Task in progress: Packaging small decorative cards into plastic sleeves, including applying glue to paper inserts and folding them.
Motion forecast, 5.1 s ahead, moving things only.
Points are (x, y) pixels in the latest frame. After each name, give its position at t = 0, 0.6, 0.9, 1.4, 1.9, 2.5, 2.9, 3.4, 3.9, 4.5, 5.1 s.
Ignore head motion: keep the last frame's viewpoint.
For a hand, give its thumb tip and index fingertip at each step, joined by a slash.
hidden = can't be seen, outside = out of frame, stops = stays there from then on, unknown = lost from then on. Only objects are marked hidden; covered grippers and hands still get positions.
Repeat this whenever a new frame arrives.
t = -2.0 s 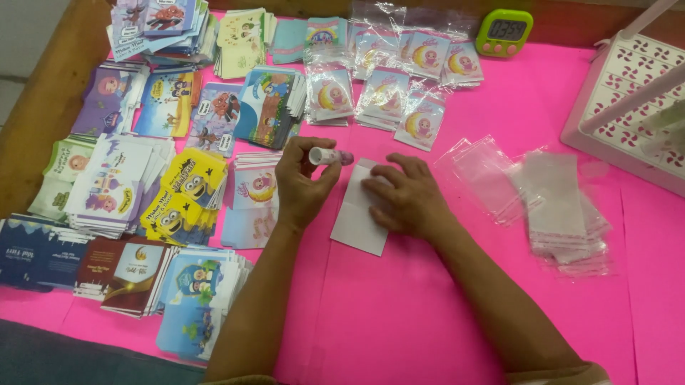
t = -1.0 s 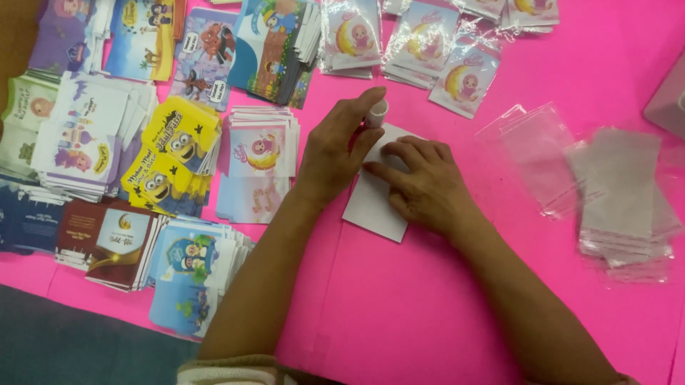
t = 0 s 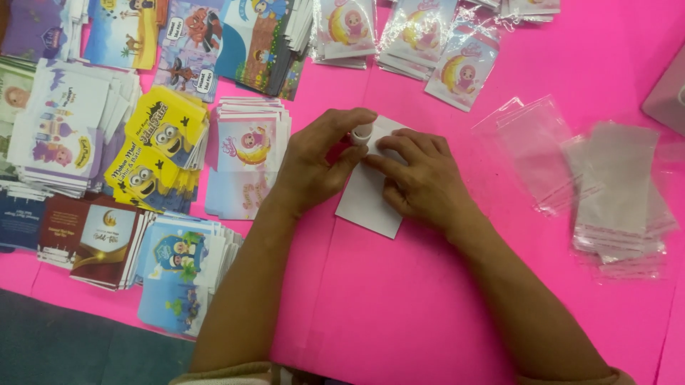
purple glue stick: (362, 135) (350, 155) (343, 129) (367, 146) (391, 140) (412, 125) (392, 127) (333, 79) (319, 81) stops
folding paper card with moon design: (377, 180) (377, 179) (400, 199) (403, 200) (403, 200) (403, 200) (405, 199) (402, 198) (399, 198) (390, 170) (396, 178)
left hand: (365, 145)/(373, 116) (352, 161)/(374, 142) (352, 137)/(344, 94) (373, 151)/(381, 125) (396, 146)/(405, 122) (422, 135)/(427, 110) (374, 138)/(396, 105) (341, 88)/(308, 53) (330, 86)/(290, 44) (366, 113)/(375, 106) (358, 118)/(372, 98)
right hand: (393, 176)/(368, 158) (392, 178)/(370, 161) (378, 201)/(381, 198) (392, 167)/(396, 171) (401, 170)/(399, 168) (398, 174)/(397, 172) (399, 170)/(397, 168) (389, 178)/(391, 131) (409, 145)/(404, 139) (433, 129)/(429, 123) (424, 130)/(422, 118)

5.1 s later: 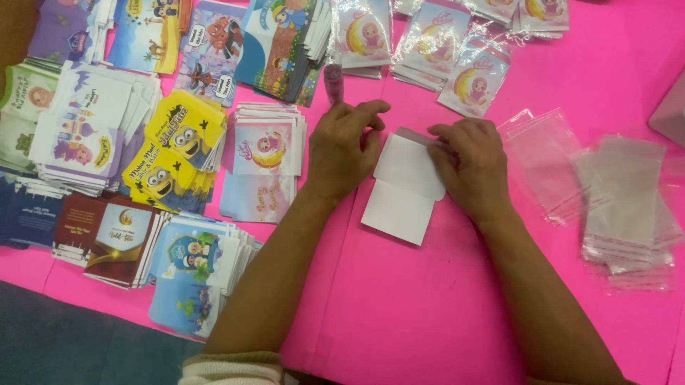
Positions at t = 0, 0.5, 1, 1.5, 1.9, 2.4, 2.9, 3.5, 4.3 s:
folding paper card with moon design: (405, 186) (406, 187) (405, 188) (404, 194) (403, 192) (410, 187) (432, 165) (417, 171) (419, 168)
left hand: (370, 127)/(385, 109) (387, 141)/(405, 112) (385, 169)/(406, 123) (383, 169)/(406, 141) (384, 164)/(405, 141) (374, 163)/(404, 149) (391, 171)/(406, 134) (382, 178)/(406, 145) (399, 175)/(409, 150)
right hand: (434, 141)/(432, 128) (437, 142)/(433, 135) (437, 142)/(430, 136) (432, 155)/(422, 152) (407, 178)/(417, 159) (429, 221)/(423, 204) (450, 182)/(456, 183) (415, 200)/(423, 188) (397, 222)/(416, 169)

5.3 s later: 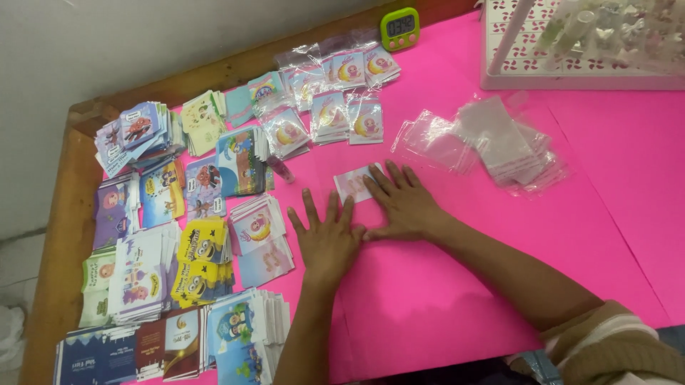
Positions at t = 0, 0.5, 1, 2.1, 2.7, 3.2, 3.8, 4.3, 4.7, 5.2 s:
folding paper card with moon design: (359, 184) (359, 182) (357, 177) (340, 162) (334, 147) (345, 149) (325, 133) (334, 132) stops
left hand: (361, 225)/(349, 201) (359, 200)/(357, 190) (357, 189)/(373, 174) (348, 180)/(347, 173) (339, 151)/(343, 153) (345, 154)/(345, 150) (339, 153)/(332, 136) (362, 162)/(336, 134) (345, 159)/(332, 140) (342, 156)/(336, 139)
right hand: (362, 242)/(367, 181) (365, 205)/(375, 162) (368, 201)/(387, 156) (386, 188)/(376, 189) (380, 176)/(375, 182) (372, 147)/(382, 127) (363, 160)/(364, 148) (365, 160)/(364, 147) stops

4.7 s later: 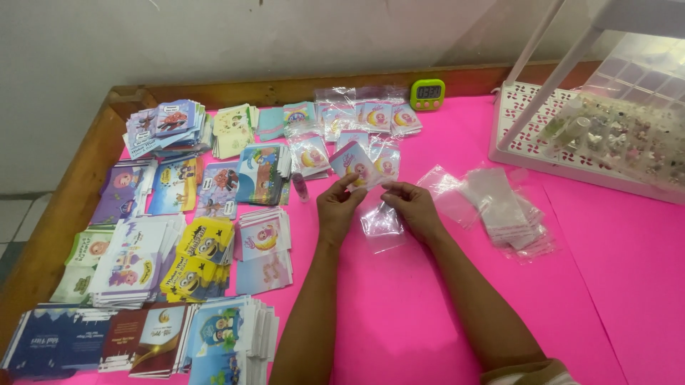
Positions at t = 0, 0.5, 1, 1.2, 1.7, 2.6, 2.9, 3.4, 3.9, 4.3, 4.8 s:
folding paper card with moon design: (355, 168) (360, 168) (364, 172) (362, 171) (361, 171) (364, 174) (364, 175) (363, 177) stops
left hand: (365, 192)/(356, 173) (363, 188)/(361, 173) (364, 187)/(365, 178) (364, 188)/(364, 178) (363, 188)/(360, 171) (362, 195)/(361, 175) (360, 195)/(344, 160) stops

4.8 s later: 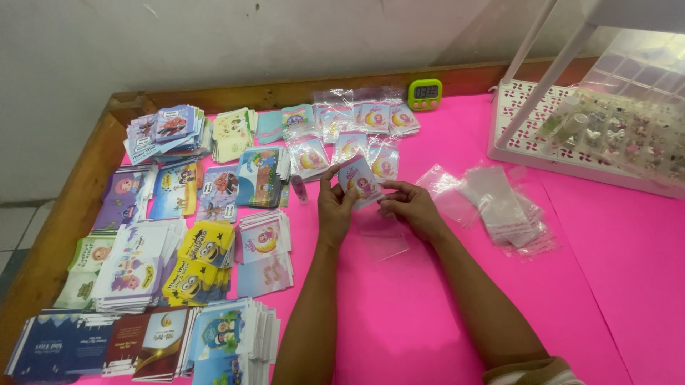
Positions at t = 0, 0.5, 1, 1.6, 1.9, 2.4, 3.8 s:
folding paper card with moon design: (360, 182) (358, 181) (365, 187) (366, 192) (367, 194) (370, 194) (379, 201)
clear plastic sleeve: (381, 230) (382, 229) (382, 232) (378, 230) (380, 230) (385, 228) (384, 214)
left hand: (355, 190)/(340, 164) (352, 190)/(339, 165) (355, 190)/(344, 170) (354, 191)/(347, 172) (350, 190)/(349, 176) (348, 186)/(349, 181) (363, 186)/(363, 185)
right hand: (381, 205)/(381, 187) (381, 205)/(380, 189) (377, 200)/(377, 191) (379, 209)/(382, 184) (379, 208)/(381, 181) (381, 205)/(384, 180) (382, 201)/(385, 171)

